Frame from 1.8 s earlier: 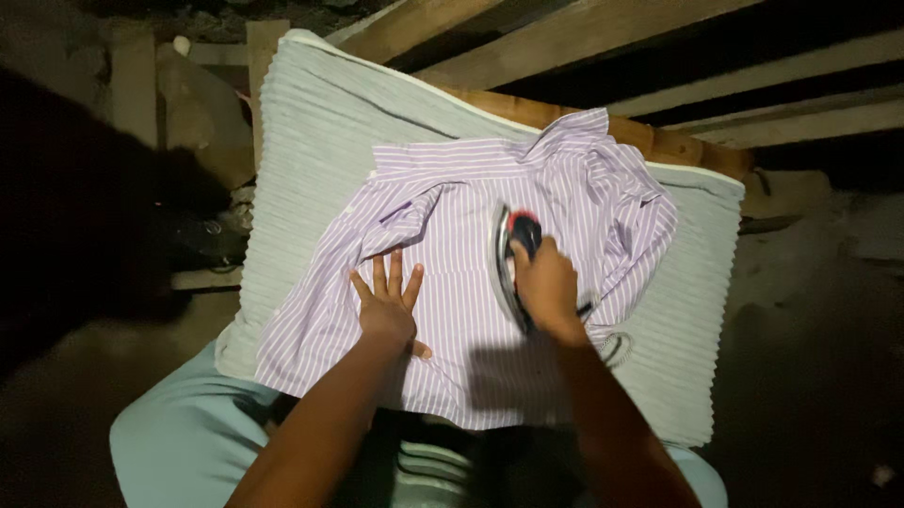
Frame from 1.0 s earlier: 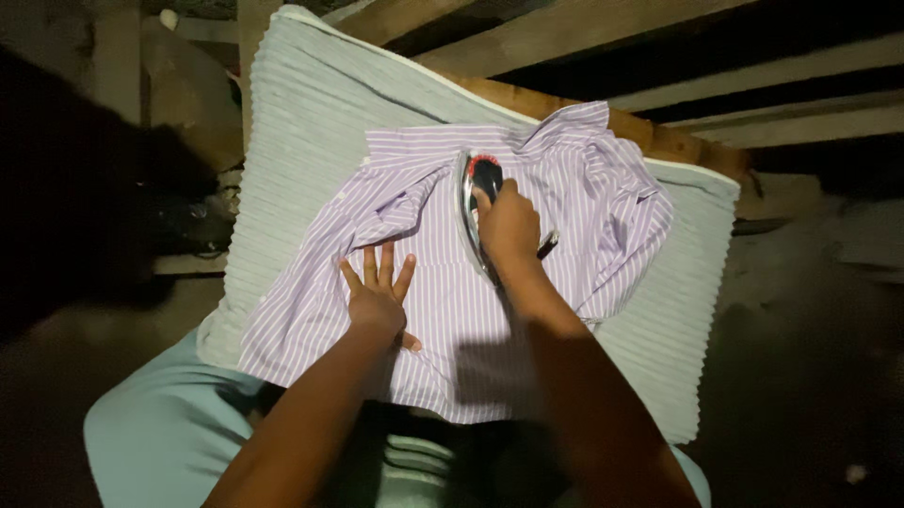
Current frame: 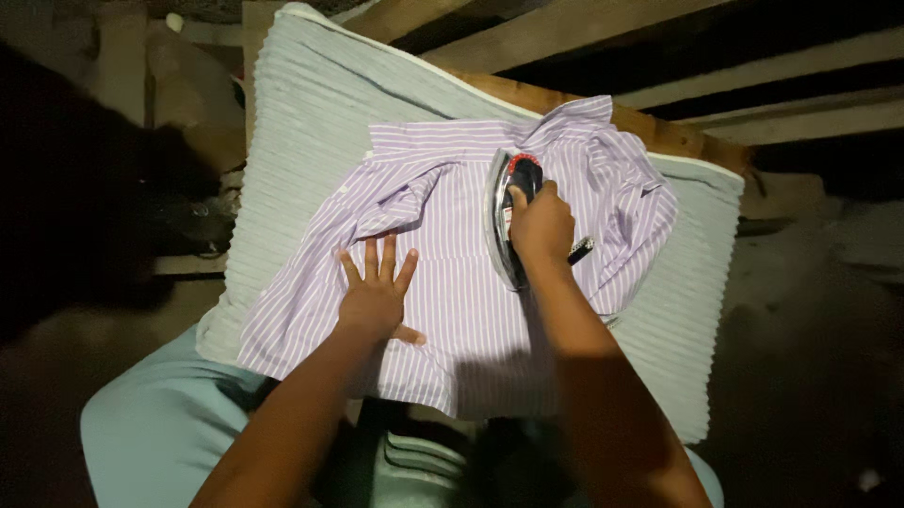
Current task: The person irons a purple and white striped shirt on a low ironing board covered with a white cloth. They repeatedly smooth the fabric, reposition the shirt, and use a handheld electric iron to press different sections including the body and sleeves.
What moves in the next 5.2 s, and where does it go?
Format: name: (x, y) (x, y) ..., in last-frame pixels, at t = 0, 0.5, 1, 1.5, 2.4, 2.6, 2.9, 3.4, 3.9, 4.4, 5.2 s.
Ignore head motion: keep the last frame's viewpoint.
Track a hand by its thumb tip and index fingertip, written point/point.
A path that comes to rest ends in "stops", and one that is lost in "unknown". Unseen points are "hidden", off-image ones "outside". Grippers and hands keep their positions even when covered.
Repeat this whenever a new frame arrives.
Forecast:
black and red electric iron: (516, 216) (551, 272) (551, 229) (555, 245) (537, 250) (525, 218) (516, 243) (474, 224) (471, 271) (445, 231) (469, 227)
left hand: (421, 345)/(409, 249) (431, 309)/(414, 251) (427, 300)/(416, 252) (428, 299)/(415, 251) (425, 305)/(412, 257) stops
right hand: (512, 187)/(541, 197) (550, 240)/(576, 255) (552, 198)/(577, 215) (557, 213)/(584, 227) (534, 226)/(558, 235) (521, 194)/(548, 205) (509, 221)/(526, 233) (459, 203)/(488, 209) (459, 255)/(480, 247) (430, 213)/(457, 215) (458, 207)/(488, 212)

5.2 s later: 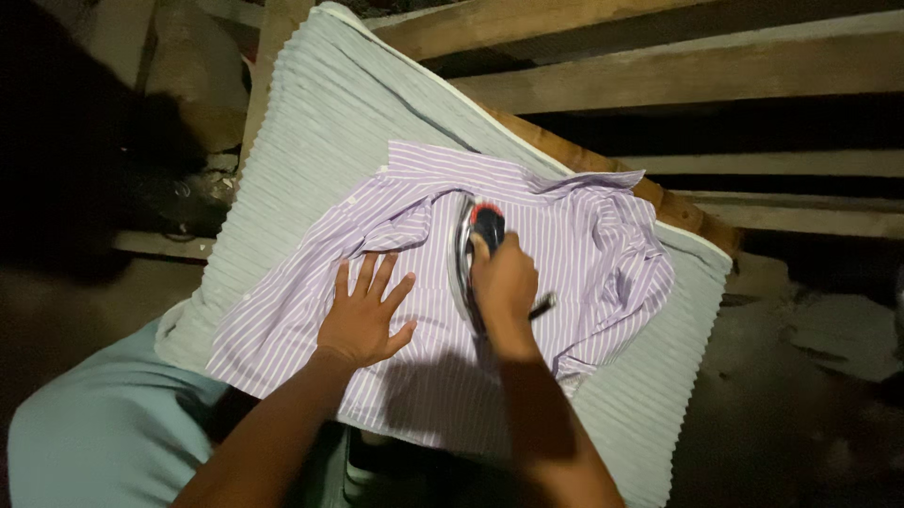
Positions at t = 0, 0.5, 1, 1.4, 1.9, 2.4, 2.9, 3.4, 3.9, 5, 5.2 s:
black and red electric iron: (480, 260) (508, 301) (512, 251) (534, 301) (545, 265) (557, 318) (667, 388) (679, 395) (669, 369) (646, 379) (646, 379)
purple and white striped shirt: (445, 294) (445, 294) (445, 294) (445, 294) (445, 294) (445, 294) (445, 294) (445, 294) (445, 294) (468, 280) (466, 278)
left hand: (414, 324)/(410, 274) (412, 324)/(408, 274) (411, 327)/(410, 275) (411, 327)/(409, 275) (412, 326)/(410, 275) (413, 325)/(412, 274) (411, 321)/(411, 270) (415, 321)/(416, 271) (412, 322)/(414, 271) (287, 270)/(272, 249) (322, 274)/(312, 268)
right hand: (475, 237)/(502, 249) (505, 279)/(528, 292) (509, 227)/(536, 241) (535, 279)/(557, 295) (546, 240)/(569, 257) (565, 295)/(580, 307) (686, 368)/(696, 381) (702, 372)/(717, 408) (685, 348)/(690, 365) (415, 408)/(433, 381) (401, 408)/(417, 387)

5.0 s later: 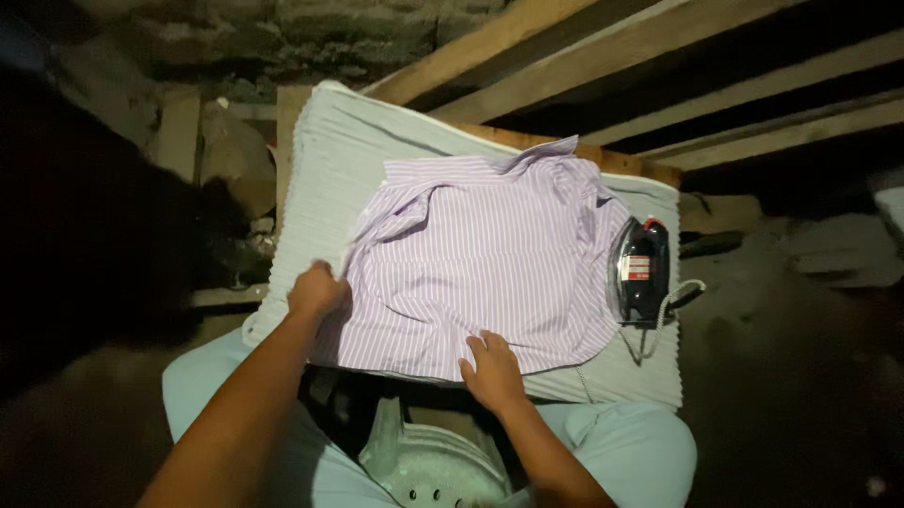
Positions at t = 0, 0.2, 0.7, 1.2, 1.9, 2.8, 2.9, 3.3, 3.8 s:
purple and white striped shirt: (477, 265) (475, 262) (502, 277) (517, 276) (491, 278) (431, 210) (430, 231) (430, 246) (409, 263)
left hand: (340, 285)/(325, 276) (366, 285)/(357, 286) (438, 315)/(440, 304) (427, 313)/(431, 265) (346, 247)/(352, 232) (208, 76)/(227, 52) (251, 123)/(270, 106) (303, 157)/(309, 145) (322, 237)/(325, 227)
right hand: (464, 361)/(472, 338) (452, 354)/(460, 338) (439, 342)/(448, 325) (436, 340)/(438, 326) (519, 314)/(485, 299) (709, 182)/(707, 165) (692, 191)/(692, 176) (648, 222)/(633, 233) (576, 285)/(587, 264)

